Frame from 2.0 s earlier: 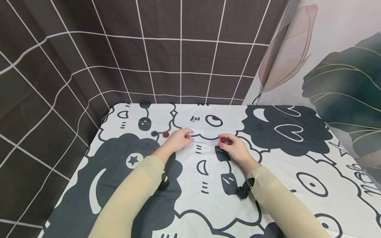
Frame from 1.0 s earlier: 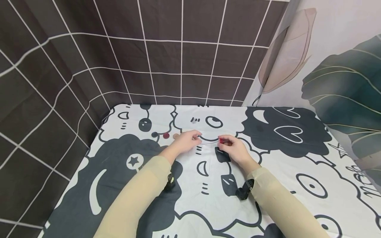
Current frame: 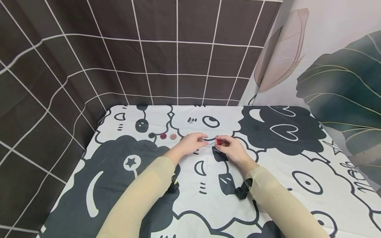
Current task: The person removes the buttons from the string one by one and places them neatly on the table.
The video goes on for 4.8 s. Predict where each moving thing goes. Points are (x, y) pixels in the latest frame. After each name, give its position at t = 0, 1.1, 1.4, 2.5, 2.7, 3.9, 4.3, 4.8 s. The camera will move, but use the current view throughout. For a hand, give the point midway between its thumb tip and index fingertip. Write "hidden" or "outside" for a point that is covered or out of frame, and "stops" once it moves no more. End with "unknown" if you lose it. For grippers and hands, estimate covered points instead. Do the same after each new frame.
left hand: (211, 140) (217, 141) (218, 143) (216, 144) (216, 144) (214, 144) (211, 143) (209, 143)

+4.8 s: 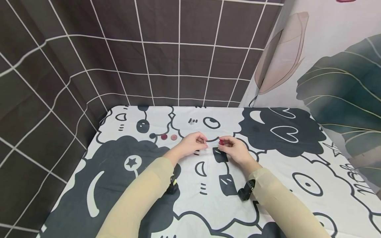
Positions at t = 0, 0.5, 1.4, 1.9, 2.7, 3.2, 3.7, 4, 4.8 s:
thin white string: (213, 143) (211, 143) (210, 143) (209, 143) (209, 143) (208, 143) (208, 143) stops
pink button: (205, 142) (201, 141) (199, 141) (198, 141) (195, 141) (193, 141) (192, 141) (191, 141) (185, 140)
left hand: (210, 144) (206, 143) (204, 143) (202, 143) (199, 143) (198, 143) (196, 142) (195, 142) (189, 141)

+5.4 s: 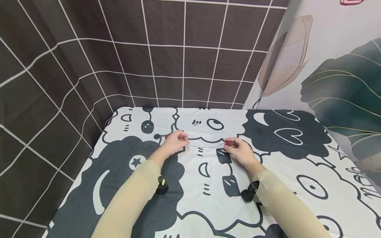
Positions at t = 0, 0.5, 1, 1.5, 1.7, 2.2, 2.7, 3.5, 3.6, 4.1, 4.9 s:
pink button: (187, 139) (185, 139) (184, 138) (181, 137) (179, 137) (177, 137) (173, 137) (168, 138) (167, 138) (164, 138) (156, 140)
left hand: (190, 140) (189, 138) (187, 139) (184, 138) (182, 138) (179, 139) (178, 138) (171, 138) (170, 138) (167, 138) (160, 140)

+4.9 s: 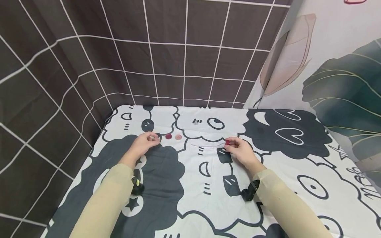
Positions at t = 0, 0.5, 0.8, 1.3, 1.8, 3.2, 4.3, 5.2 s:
left hand: (160, 139) (158, 142) (158, 143) (158, 142) (162, 137) (182, 135) (190, 137) (197, 137)

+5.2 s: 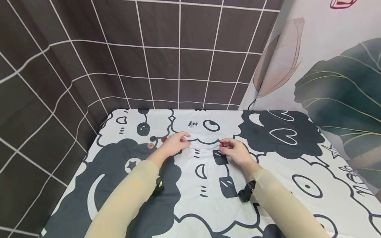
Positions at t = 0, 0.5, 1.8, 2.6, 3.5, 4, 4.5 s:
thin white string: (204, 149) (203, 149) (207, 149) (210, 148) (212, 148) hidden hidden
left hand: (193, 140) (193, 141) (201, 142) (207, 145) (213, 146) (217, 148) (219, 148)

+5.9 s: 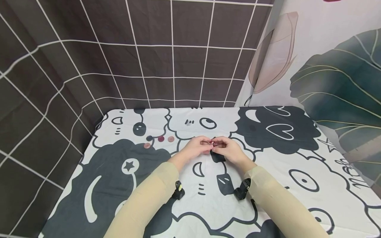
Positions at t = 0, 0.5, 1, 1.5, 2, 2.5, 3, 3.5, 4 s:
red button: (211, 143) (210, 142) (208, 142) (204, 140) (203, 139) (200, 139) (197, 139) stops
dark red button: (215, 144) (215, 144) (217, 143) (218, 143) (218, 142) (221, 142) stops
left hand: (215, 145) (214, 144) (211, 143) (208, 142) (207, 140) (204, 140) (202, 140) (199, 140) (198, 140)
right hand: (215, 145) (216, 145) (218, 144) (219, 144) (219, 143) (221, 143) stops

